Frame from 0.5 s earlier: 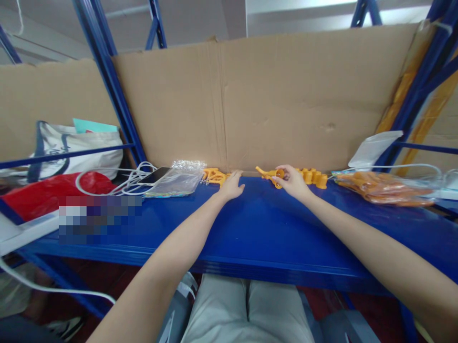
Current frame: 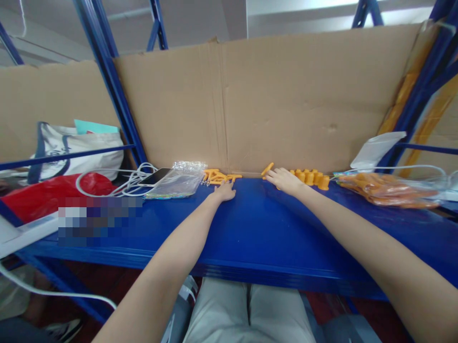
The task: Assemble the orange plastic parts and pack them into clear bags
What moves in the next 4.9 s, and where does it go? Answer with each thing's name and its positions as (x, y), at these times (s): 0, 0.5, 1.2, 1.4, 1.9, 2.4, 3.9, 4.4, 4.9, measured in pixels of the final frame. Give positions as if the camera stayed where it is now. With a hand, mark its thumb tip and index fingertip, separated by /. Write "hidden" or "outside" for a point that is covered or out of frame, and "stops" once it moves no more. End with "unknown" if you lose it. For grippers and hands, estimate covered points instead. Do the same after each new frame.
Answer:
orange corkscrew with fitted sleeve: (269, 171) (267, 176) (269, 178) (269, 177) (270, 177) (267, 181) stops
orange T-handle with metal spiral: (233, 179) (234, 179) (239, 180) (240, 180) (240, 180) (250, 186) (252, 193) stops
left hand: (235, 191)/(234, 182) (231, 190)/(235, 185) (239, 192)/(244, 192) (242, 191)/(247, 194) (238, 191)/(246, 187) (250, 194)/(249, 197) (245, 192)/(249, 191) stops

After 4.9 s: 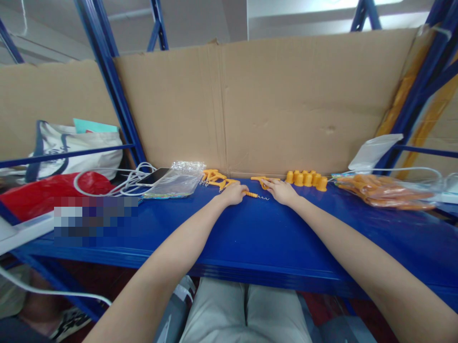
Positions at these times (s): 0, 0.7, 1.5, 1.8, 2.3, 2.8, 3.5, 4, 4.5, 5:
orange bell-shaped plastic sleeve: hidden hidden hidden hidden (297, 186) (299, 189) (299, 189) (297, 185) (287, 182) (279, 186)
right hand: (267, 188)/(261, 180) (299, 184)/(299, 176) (298, 183)/(296, 176) (301, 179)/(296, 179) (300, 180)/(296, 178) (300, 181)/(296, 178) (300, 183)/(299, 178) (296, 187)/(294, 184) (289, 184)/(284, 180) (280, 189)/(274, 184)

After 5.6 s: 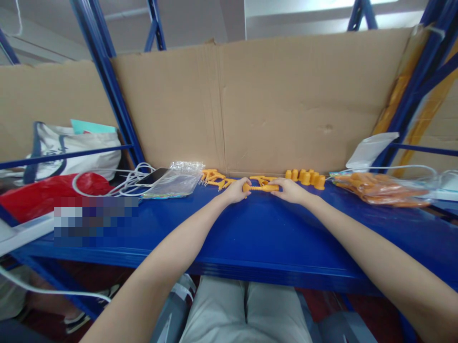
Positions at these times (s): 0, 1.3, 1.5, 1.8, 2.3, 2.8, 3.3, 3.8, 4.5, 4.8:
right hand: (272, 191)/(265, 186) (269, 180)/(273, 192) (270, 179)/(274, 192) (271, 186)/(270, 184) (271, 183)/(271, 188) (272, 189)/(270, 184) (270, 186)/(270, 188) (270, 179)/(272, 192) (269, 181)/(272, 192) (269, 187)/(269, 189)

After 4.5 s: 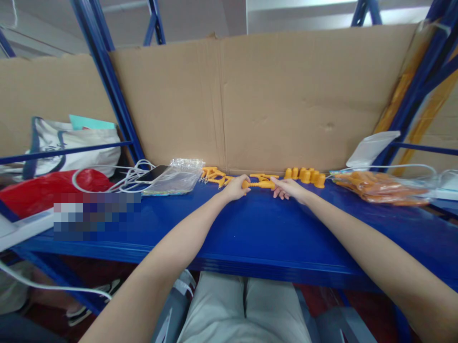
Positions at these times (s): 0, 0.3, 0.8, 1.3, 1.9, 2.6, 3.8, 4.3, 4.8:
orange T-handle with metal spiral: (253, 184) (254, 185) (254, 185) (254, 185) (253, 172) (253, 173) (259, 173) stops
orange bell-shaped plastic sleeve: (267, 184) (266, 185) (266, 185) (266, 185) (268, 172) hidden hidden (266, 181) (266, 181)
orange T-handle with metal spiral: (223, 180) (223, 180) (223, 180) (223, 180) (223, 180) (228, 179) (239, 189) stops
left hand: (247, 190)/(249, 184) (247, 190)/(249, 184) (247, 190)/(249, 184) (248, 190)/(249, 184) (242, 182)/(243, 168) (231, 188)/(233, 184) (234, 189)/(240, 184) stops
right hand: (269, 179)/(272, 190) (269, 185)/(269, 187) (268, 179)/(272, 191) (269, 178)/(270, 188) (269, 174)/(269, 168) (258, 177)/(254, 177) (261, 182)/(253, 177) (272, 170)/(268, 164) (300, 182)/(297, 174)

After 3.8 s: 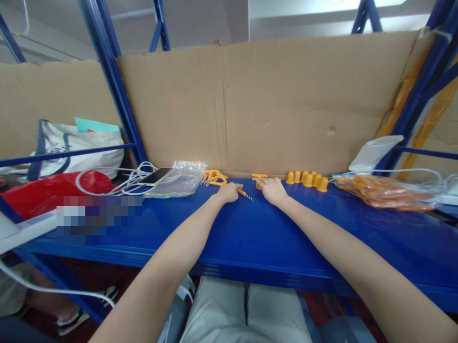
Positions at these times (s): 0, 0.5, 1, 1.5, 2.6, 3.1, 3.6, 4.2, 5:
orange T-handle with metal spiral: (241, 192) (242, 193) (242, 192) (242, 192) (242, 193) (248, 192) (252, 193) (253, 192) (256, 189)
orange bell-shaped plastic sleeve: hidden hidden hidden (308, 184) (313, 192) (295, 187) (279, 190) (276, 190) (272, 188)
left hand: (236, 191)/(242, 187) (236, 191)/(242, 188) (236, 191)/(242, 188) (237, 191)/(242, 189) (236, 191)/(242, 189) (243, 193)/(243, 192) (246, 193)/(245, 193) (248, 193)/(248, 192) (250, 191)/(251, 190)
right hand: (263, 185)/(255, 180) (274, 173)/(271, 167) (303, 185)/(300, 177) (305, 186)/(305, 184) (308, 191)/(309, 189) (292, 192)/(294, 191) (283, 191)/(277, 185) (279, 192)/(274, 185) (275, 190)/(272, 183)

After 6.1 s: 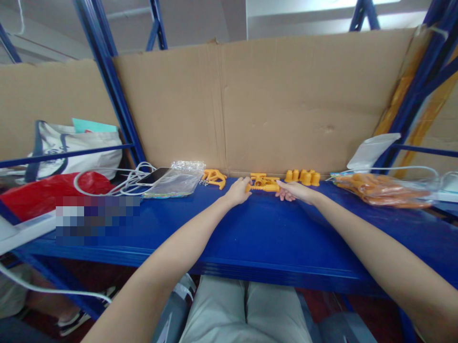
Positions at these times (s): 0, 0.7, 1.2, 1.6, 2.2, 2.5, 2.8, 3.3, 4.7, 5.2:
right hand: (275, 177)/(275, 197) (274, 183)/(273, 190) (273, 185)/(274, 189) (272, 176)/(277, 195) (270, 183)/(277, 194) (271, 176)/(275, 196) (270, 189)/(272, 187) (272, 178)/(274, 196) (271, 183)/(277, 196) (272, 183)/(273, 190)

